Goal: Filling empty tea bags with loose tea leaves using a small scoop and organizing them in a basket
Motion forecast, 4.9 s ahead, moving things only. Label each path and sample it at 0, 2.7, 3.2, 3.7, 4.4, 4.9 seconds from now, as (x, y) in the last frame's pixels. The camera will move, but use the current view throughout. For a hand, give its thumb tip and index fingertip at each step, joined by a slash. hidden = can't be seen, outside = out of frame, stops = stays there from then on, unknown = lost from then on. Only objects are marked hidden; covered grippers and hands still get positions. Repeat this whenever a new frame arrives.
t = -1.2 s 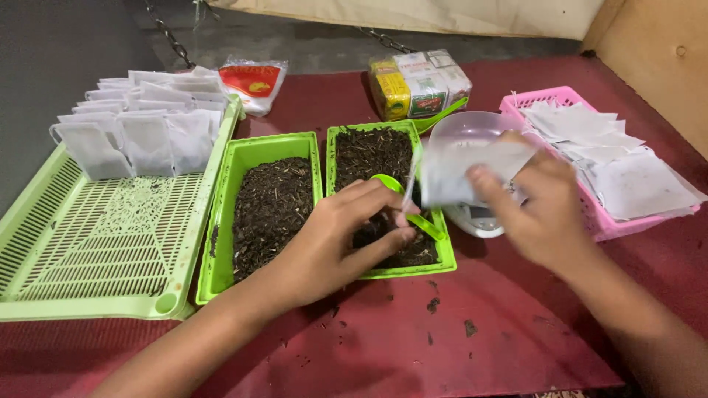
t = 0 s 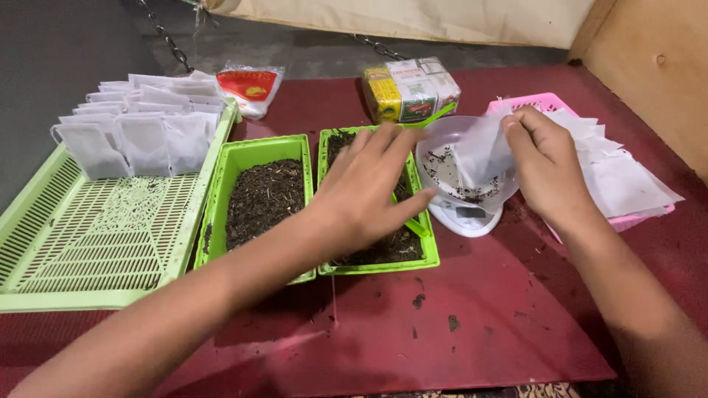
white tea bag: (485, 153) (475, 165) stops
left hand: (436, 198)/(430, 141) (457, 205)/(455, 179) (445, 231)/(451, 180) (452, 233)/(454, 182) (456, 241)/(452, 183) (458, 244)/(451, 184)
right hand: (510, 123)/(505, 144) (520, 153)/(483, 156) (472, 166)/(485, 163) (499, 147)/(506, 133) (487, 157)/(495, 156) (490, 154)/(497, 155)

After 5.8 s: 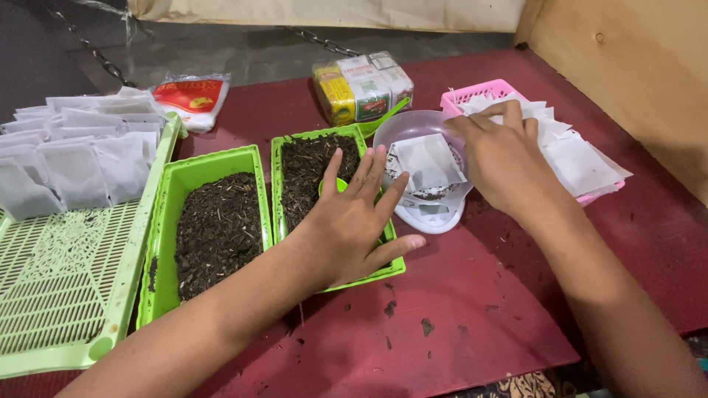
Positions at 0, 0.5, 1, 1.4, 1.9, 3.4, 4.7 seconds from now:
white tea bag: (427, 164) (427, 164) (427, 164) (427, 164) (427, 164) (418, 167) (406, 164)
left hand: (420, 246)/(405, 176) (420, 247)/(404, 175) (419, 247)/(405, 177) (421, 247)/(405, 177) (420, 246)/(405, 178) (414, 209)/(400, 162) (392, 168)/(385, 186)
right hand: (473, 146)/(451, 123) (472, 149)/(445, 131) (477, 148)/(449, 136) (476, 153)/(445, 136) (469, 145)/(451, 136) (426, 156)/(422, 140) (413, 181)/(413, 152)

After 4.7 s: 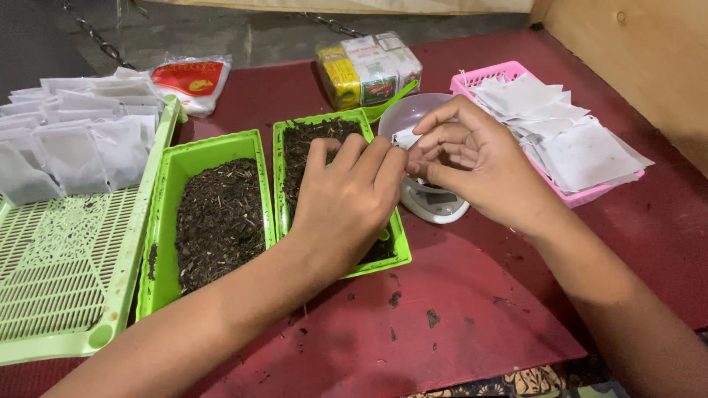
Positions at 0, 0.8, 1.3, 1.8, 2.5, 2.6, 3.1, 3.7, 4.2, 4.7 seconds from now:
white tea bag: (414, 150) (417, 147) (419, 148) (415, 150) (417, 150) (416, 151) (420, 146) (425, 151) stops
left hand: (399, 155)/(391, 174) (397, 161)/(397, 173) (410, 165)/(405, 164) (404, 163)/(397, 163) (407, 162)/(401, 164) (407, 163)/(400, 163) (406, 162)/(397, 163) (402, 165)/(395, 172) (407, 171)/(395, 172) (410, 178)/(398, 171)
right hand: (420, 169)/(421, 137) (420, 170)/(429, 143) (424, 166)/(432, 134) (419, 166)/(433, 131) (421, 158)/(430, 137) (421, 156)/(426, 142) (414, 166)/(416, 166) (421, 150)/(425, 157) (426, 148)/(429, 160) (446, 134)/(457, 136)

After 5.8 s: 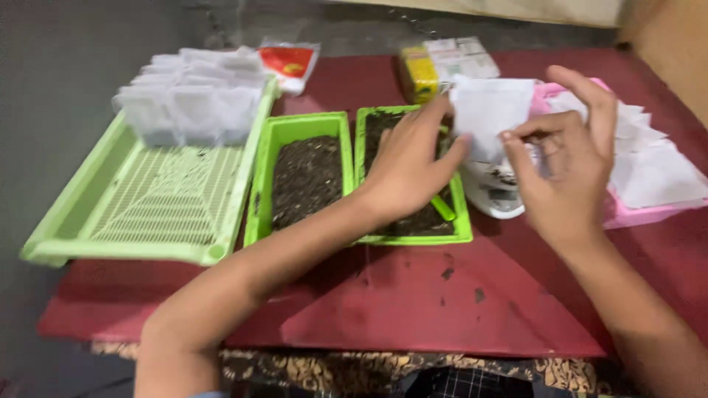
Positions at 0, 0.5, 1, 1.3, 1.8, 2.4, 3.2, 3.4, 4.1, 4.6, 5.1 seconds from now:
white tea bag: (490, 116) (345, 130) (203, 125) (217, 126) (225, 122) stops
white tea bag: hidden hidden hidden hidden hidden hidden (594, 110) (600, 113) (607, 108) (464, 119) (426, 167)
left hand: (467, 140)/(457, 115) (316, 145)/(305, 132) (191, 132)/(192, 124) (198, 135)/(201, 130) (200, 133)/(196, 130) (162, 66)/(162, 70) (565, 110)/(576, 96) (576, 116)/(579, 108) (593, 74)/(591, 84) (439, 114)/(434, 90) (430, 172)/(421, 155)
right hand: (511, 130)/(516, 132) (361, 170)/(342, 150) (221, 150)/(212, 129) (227, 137)/(225, 127) (245, 131)/(234, 118) (483, 65)/(477, 51) (617, 133)/(602, 116) (633, 115)/(623, 126) (663, 82)/(674, 80) (524, 135)/(539, 116) (454, 192)/(427, 184)

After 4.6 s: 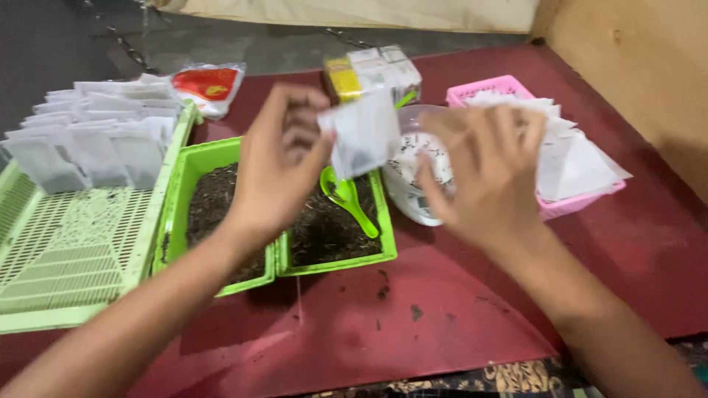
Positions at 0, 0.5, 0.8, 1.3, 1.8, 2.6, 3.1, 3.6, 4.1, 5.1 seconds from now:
white tea bag: (362, 135) (330, 190) (327, 176) (355, 194) (346, 195) (329, 190) (328, 185) (326, 185) (299, 185) (350, 236)
small green plastic scoop: (347, 198) (347, 198) (347, 198) (347, 198) (347, 198) (347, 198) (350, 207) (350, 206) (337, 166) (339, 187)
left hand: (334, 132)/(324, 108) (333, 195)/(321, 178) (338, 211)/(331, 191) (352, 223)/(360, 157) (351, 219)/(357, 155) (340, 210)/(332, 156) (340, 198)/(328, 154) (339, 198)/(324, 151) (302, 179)/(309, 141) (360, 262)/(365, 179)
right hand: (425, 145)/(433, 125) (364, 212)/(334, 207) (364, 205)/(358, 203) (374, 212)/(381, 205) (366, 204)/(362, 199) (361, 222)/(369, 208) (370, 209)/(377, 196) (366, 216)/(377, 196) (375, 181)/(373, 173) (389, 183)/(386, 194)

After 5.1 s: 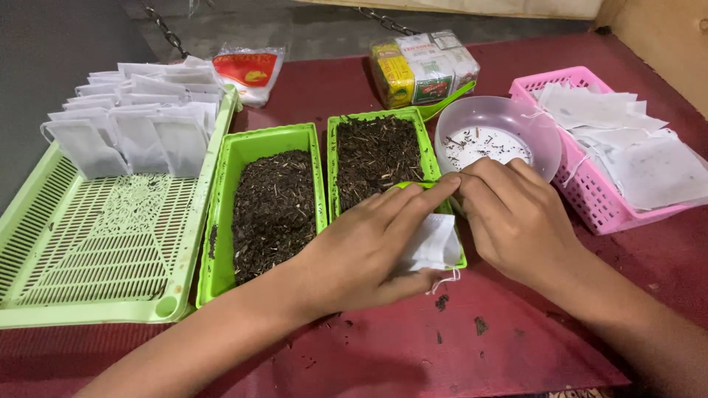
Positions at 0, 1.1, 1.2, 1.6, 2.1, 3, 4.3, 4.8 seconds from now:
white tea bag: (429, 243) (366, 165) (366, 158) (360, 158) (378, 177) (368, 170) (359, 166) (359, 166)
small green plastic scoop: (426, 188) (411, 202) (408, 207) (419, 205) (439, 170) (401, 188) (399, 212) (399, 200)
left hand: (437, 273)/(454, 180) (376, 177)/(372, 117) (376, 170)/(370, 109) (374, 171)/(361, 107) (379, 203)/(383, 130) (372, 201)/(374, 130) (363, 189)/(361, 130) (362, 190)/(360, 133)
right hand: (472, 184)/(466, 197) (446, 208)/(424, 198) (441, 214)/(417, 198) (444, 206)/(425, 188) (459, 180)/(450, 169) (461, 195)/(420, 188) (440, 208)/(434, 205) (451, 196)/(432, 193)

